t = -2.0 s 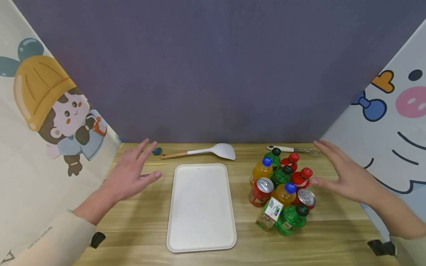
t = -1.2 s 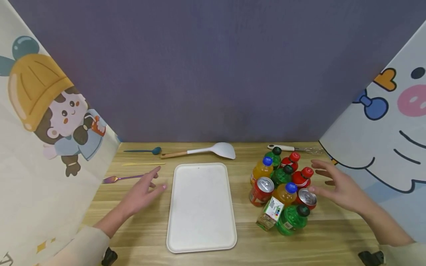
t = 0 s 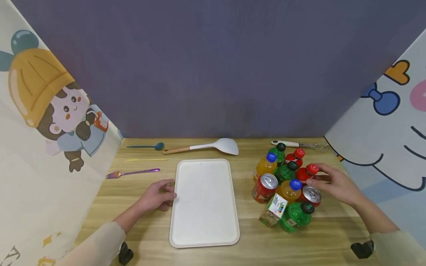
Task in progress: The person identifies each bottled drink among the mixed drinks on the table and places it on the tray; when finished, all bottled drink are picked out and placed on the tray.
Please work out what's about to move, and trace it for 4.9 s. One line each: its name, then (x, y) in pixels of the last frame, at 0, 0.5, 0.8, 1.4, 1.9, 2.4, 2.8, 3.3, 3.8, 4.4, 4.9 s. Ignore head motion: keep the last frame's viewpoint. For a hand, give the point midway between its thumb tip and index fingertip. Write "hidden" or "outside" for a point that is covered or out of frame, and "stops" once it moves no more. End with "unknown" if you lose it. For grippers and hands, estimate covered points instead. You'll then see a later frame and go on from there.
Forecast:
small red bottle with red cap: (305, 175) (305, 175) (305, 174) (308, 174) (314, 169) (327, 156) (325, 142) (284, 132) (234, 137) (205, 145) (194, 154)
right hand: (314, 174) (313, 174) (312, 174) (316, 174) (327, 164) (341, 147) (339, 130) (295, 120) (239, 126) (204, 136) (193, 146)

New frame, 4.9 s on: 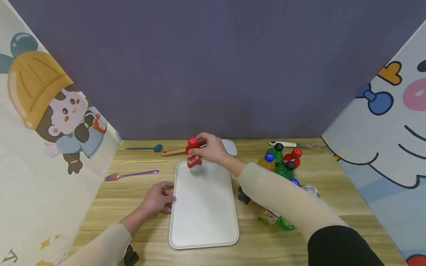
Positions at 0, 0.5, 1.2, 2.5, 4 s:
small red bottle with red cap: (194, 154) (186, 159) stops
right hand: (192, 147) (184, 152) (182, 152) (201, 143) (302, 137)

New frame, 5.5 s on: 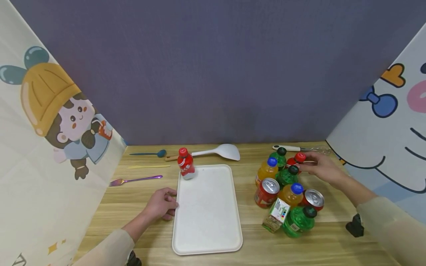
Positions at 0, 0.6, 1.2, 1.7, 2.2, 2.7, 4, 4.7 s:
small red bottle with red cap: (296, 163) (295, 163) (298, 163) (300, 153) (305, 137) (290, 122) (216, 144) (203, 159)
right hand: (302, 161) (301, 161) (304, 160) (310, 146) (316, 125) (300, 108) (217, 134) (202, 150)

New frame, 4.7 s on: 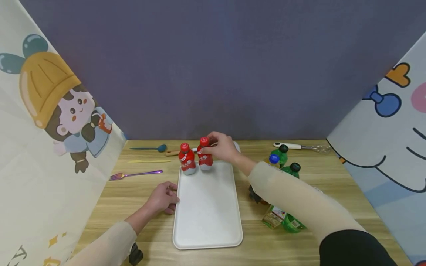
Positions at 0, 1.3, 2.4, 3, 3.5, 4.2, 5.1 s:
right hand: (204, 146) (202, 151) (221, 138) (255, 130) (283, 135) (303, 155) (297, 172)

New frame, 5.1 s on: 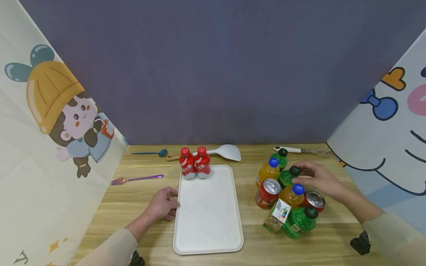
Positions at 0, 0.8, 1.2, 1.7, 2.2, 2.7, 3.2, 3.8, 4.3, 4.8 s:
green soda bottle with dark cap: (288, 177) (288, 177) (287, 177) (290, 175) (291, 173) (297, 166) (298, 154) (280, 138) (255, 137) (236, 147)
right hand: (296, 175) (295, 175) (295, 175) (298, 172) (302, 167) (310, 156) (313, 141) (291, 126) (262, 125) (238, 138)

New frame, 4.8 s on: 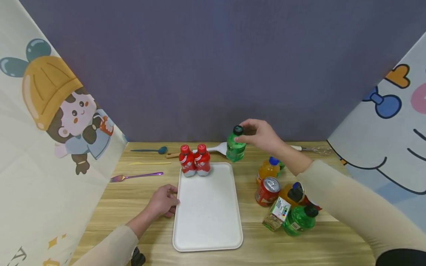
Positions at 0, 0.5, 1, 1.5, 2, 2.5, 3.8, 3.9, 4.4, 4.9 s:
green soda bottle with dark cap: (236, 145) (224, 155) (220, 161) stops
right hand: (238, 136) (225, 146) (220, 152) (221, 153) (221, 152) (222, 151) (273, 135) (280, 138) (306, 157) (325, 182)

